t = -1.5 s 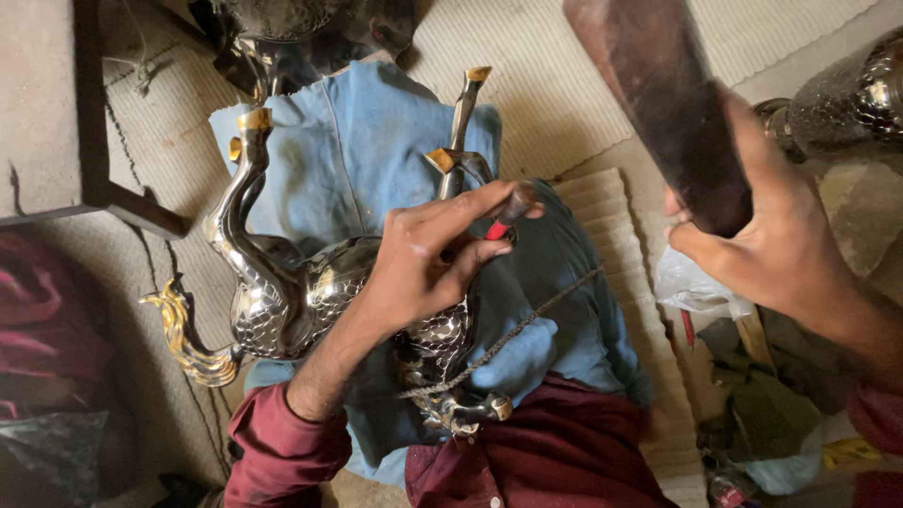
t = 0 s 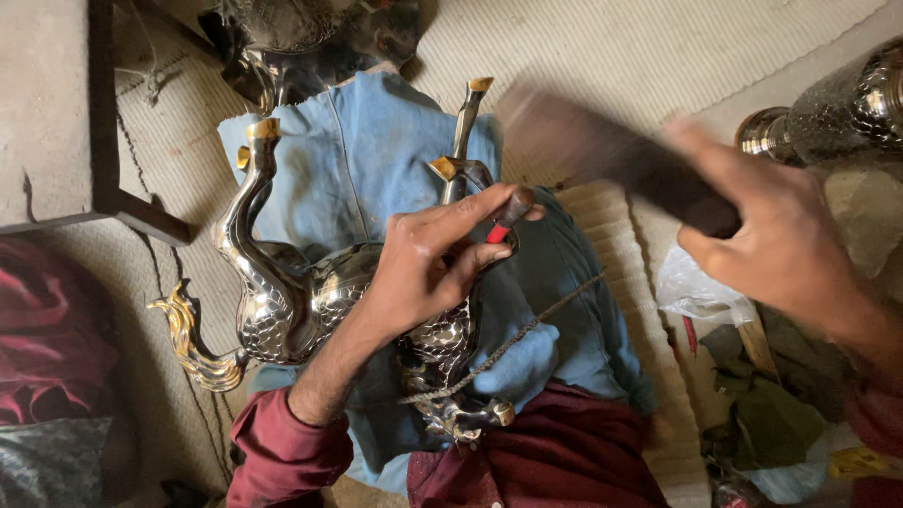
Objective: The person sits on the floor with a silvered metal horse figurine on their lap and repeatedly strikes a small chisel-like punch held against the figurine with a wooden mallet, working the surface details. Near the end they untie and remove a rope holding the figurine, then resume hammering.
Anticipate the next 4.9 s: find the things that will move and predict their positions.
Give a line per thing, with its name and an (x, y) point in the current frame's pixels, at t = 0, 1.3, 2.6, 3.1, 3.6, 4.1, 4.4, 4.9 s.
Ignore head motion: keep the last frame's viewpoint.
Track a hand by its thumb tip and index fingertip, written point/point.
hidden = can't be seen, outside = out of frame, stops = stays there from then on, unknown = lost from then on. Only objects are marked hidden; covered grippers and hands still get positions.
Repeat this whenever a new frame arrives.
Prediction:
dark wooden mallet: (621, 155) (661, 119) (611, 204) (613, 205) (667, 300) (749, 248) (808, 243) (832, 268)
metal punch with red band: (504, 226) (503, 226) (500, 241) (499, 244) (422, 207) (503, 229) (505, 225) (508, 237)
left hand: (499, 250)/(507, 180) (499, 250)/(508, 181) (505, 262)/(523, 202) (505, 265)/(521, 205) (445, 233)/(423, 168) (500, 254)/(518, 188) (506, 252)/(520, 185) (506, 263)/(529, 197)
right hand: (678, 222)/(665, 123) (678, 234)/(674, 140) (696, 247)/(676, 160) (690, 243)/(674, 176) (573, 307)/(599, 285) (644, 305)/(687, 257) (676, 288)/(705, 288) (756, 260)/(779, 259)

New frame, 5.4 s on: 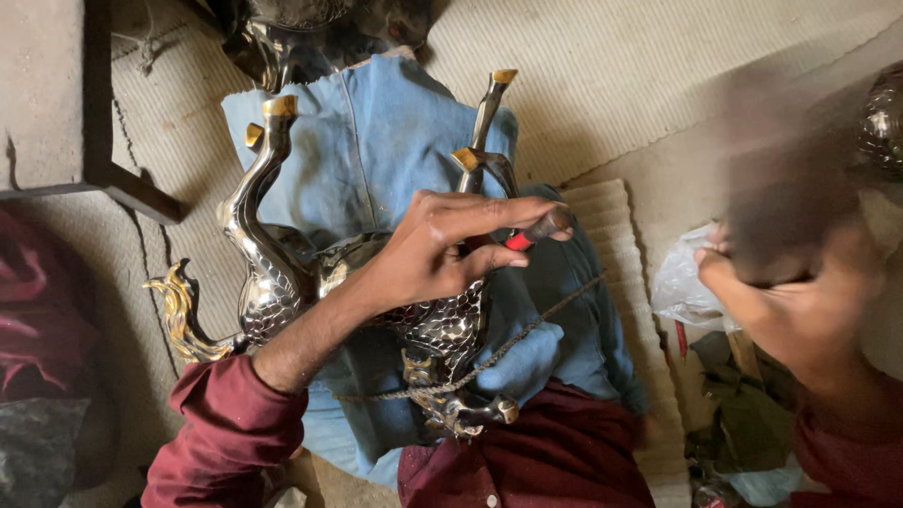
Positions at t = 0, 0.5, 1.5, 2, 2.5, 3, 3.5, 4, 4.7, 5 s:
dark wooden mallet: (773, 176) (681, 178) (735, 154) (626, 213) (630, 202) (741, 157) (825, 175) (746, 156) (722, 168) (742, 171)
left hand: (520, 261)/(551, 199) (521, 261)/(553, 202) (528, 265)/(562, 203) (529, 262)/(561, 205) (530, 266)/(568, 203) stops
right hand: (699, 248)/(746, 212) (680, 255)/(707, 182) (683, 250)/(697, 190) (682, 260)/(705, 188) (687, 254)/(697, 198) (683, 252)/(716, 181) (700, 241)/(733, 222) (684, 261)/(697, 209) (683, 266)/(725, 185) (683, 267)/(699, 214)

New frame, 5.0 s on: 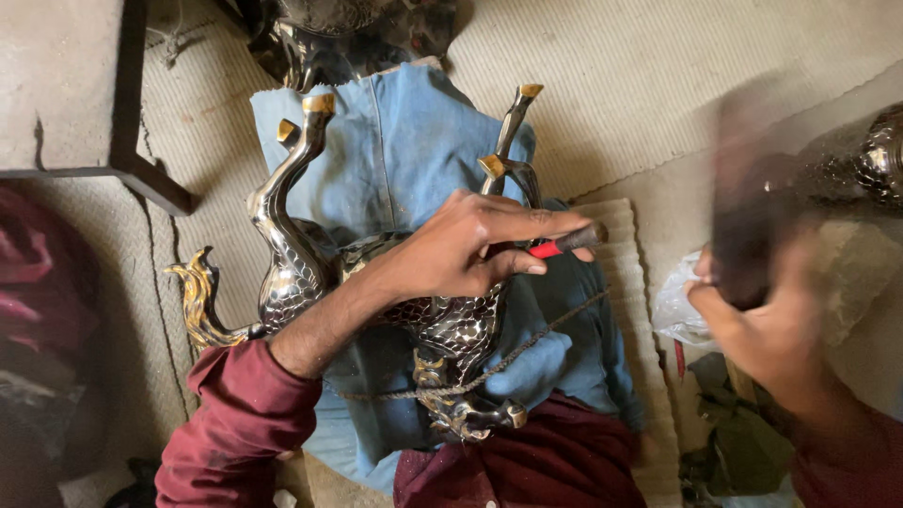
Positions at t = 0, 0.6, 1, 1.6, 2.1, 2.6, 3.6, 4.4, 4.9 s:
dark wooden mallet: (751, 195) (721, 211) (724, 205) (833, 267) (736, 288) (716, 282) (806, 218) (696, 228) (721, 225)
metal punch with red band: (555, 247) (558, 244) (555, 248) (549, 248) (518, 158) (555, 241) (563, 253) stops
left hand: (543, 274)/(589, 215) (546, 273)/(592, 209) (542, 274)/(591, 217) (534, 270)/(581, 219) (522, 201)/(527, 118) (547, 269)/(583, 203) (550, 274)/(601, 229) (551, 268)/(603, 229) (544, 266)/(602, 230)
right hand: (689, 285)/(708, 234) (694, 282)/(720, 232) (685, 288)/(730, 218) (719, 284)/(768, 265) (641, 307)/(676, 298) (635, 314)/(679, 295) (713, 300)/(772, 248) (718, 289)/(741, 234) (703, 277)/(737, 236)

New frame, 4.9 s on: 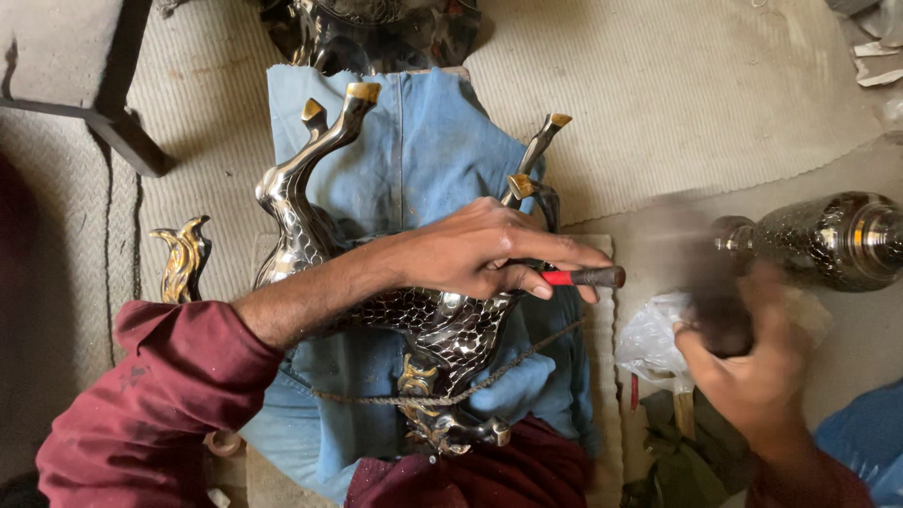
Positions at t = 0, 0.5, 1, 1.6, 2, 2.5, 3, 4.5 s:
dark wooden mallet: (703, 275) (728, 270) (827, 327) (783, 247) (660, 261) (823, 271) (823, 289) (609, 328)
metal punch with red band: (570, 278) (555, 267) (550, 263) (546, 257) (545, 257) (544, 257) (539, 256) (202, 389)
left hand: (542, 289)/(605, 263) (538, 289)/(593, 246) (530, 284)/(588, 240) (525, 274)/(585, 229) (528, 279)/(583, 235) (521, 275)/(579, 231) (526, 284)/(573, 233) (232, 386)/(180, 373)
right hand: (680, 320)/(717, 287) (717, 314)/(785, 271) (741, 315)/(779, 321) (713, 307)/(772, 265) (692, 307)/(727, 250) (714, 306)/(748, 302) (720, 301)/(752, 310) (582, 330)/(633, 295)

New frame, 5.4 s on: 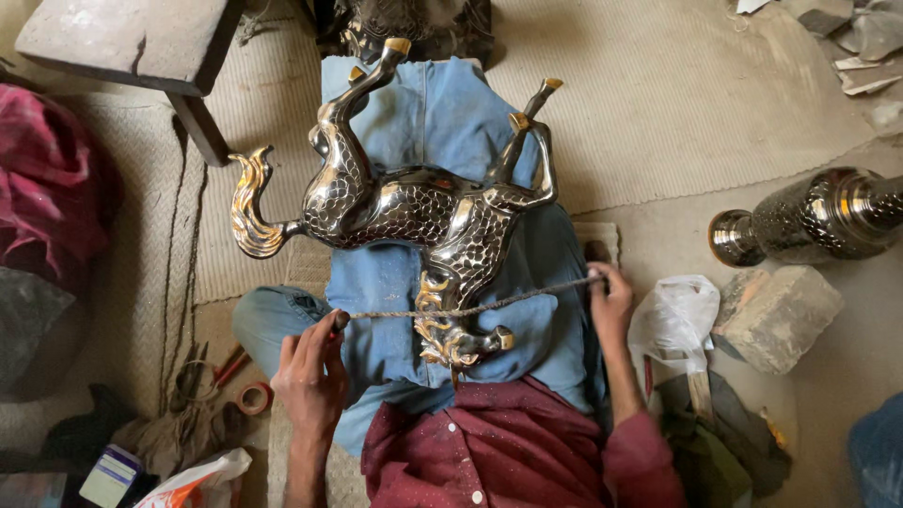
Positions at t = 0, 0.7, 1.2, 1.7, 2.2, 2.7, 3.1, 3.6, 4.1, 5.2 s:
metal punch with red band: (339, 322) (335, 332) (354, 342) (346, 456) (324, 416) (320, 427) (287, 408) (152, 203) (232, 194) (361, 489)
silvered metal horse figurine: (416, 212) (416, 212) (416, 212) (416, 212) (416, 212) (416, 212) (416, 212) (414, 214) (413, 218) (437, 268)
thin gray rope: (466, 312) (437, 320) (426, 331) (471, 366) (441, 355) (432, 359) (449, 426) (540, 403) stops
left hand: (333, 333)/(335, 309) (333, 334)/(334, 312) (334, 362)/(349, 326) (332, 469)/(358, 433) (318, 433)/(339, 414) (318, 443)/(348, 415) (279, 425)/(301, 397) (171, 208)/(172, 189) (253, 178)/(259, 215) (370, 507)/(372, 482)
right hand: (587, 246)/(583, 239) (519, 189)/(517, 170) (488, 190)/(488, 183) (591, 353)/(584, 348) (530, 372)/(518, 337) (510, 365)/(505, 340) (534, 454)/(528, 443) (502, 386)/(497, 352) (529, 355)/(510, 342) (556, 185)/(555, 164)

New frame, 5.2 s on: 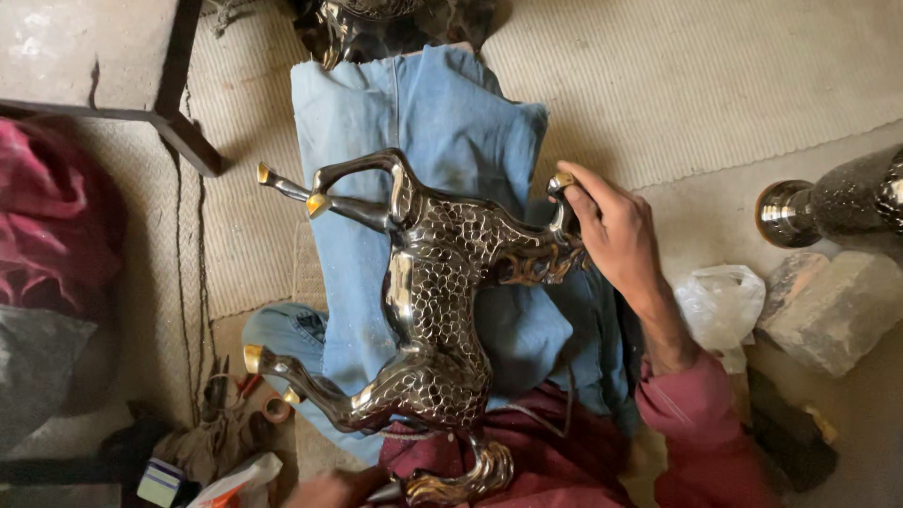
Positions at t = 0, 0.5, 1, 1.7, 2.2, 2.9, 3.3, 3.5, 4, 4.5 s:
dark wooden mallet: (631, 327) (631, 327) (642, 292) (787, 299) (690, 282) (574, 270) (570, 265) (686, 242) (620, 231) (564, 250)
metal punch with red band: (384, 492) (374, 247) (495, 246) (494, 261) (500, 263) stops
silvered metal horse figurine: (435, 299) (454, 304) stops
left hand: outside/(394, 485) (369, 270)/(384, 243) (490, 265)/(510, 229) (484, 277)/(502, 239) (492, 279)/(513, 244) (488, 285)/(511, 255) (489, 285)/(516, 255) (487, 284)/(513, 248) (485, 280)/(519, 242) (481, 276)/(520, 246)
right hand: (569, 186)/(568, 160) (634, 289)/(653, 262) (642, 310)/(652, 288) (643, 359)/(689, 326) (623, 340)/(687, 308) (602, 321)/(633, 273) (620, 322)/(618, 279) (636, 308)/(685, 259) (625, 299)/(657, 243) (624, 307)/(610, 246)

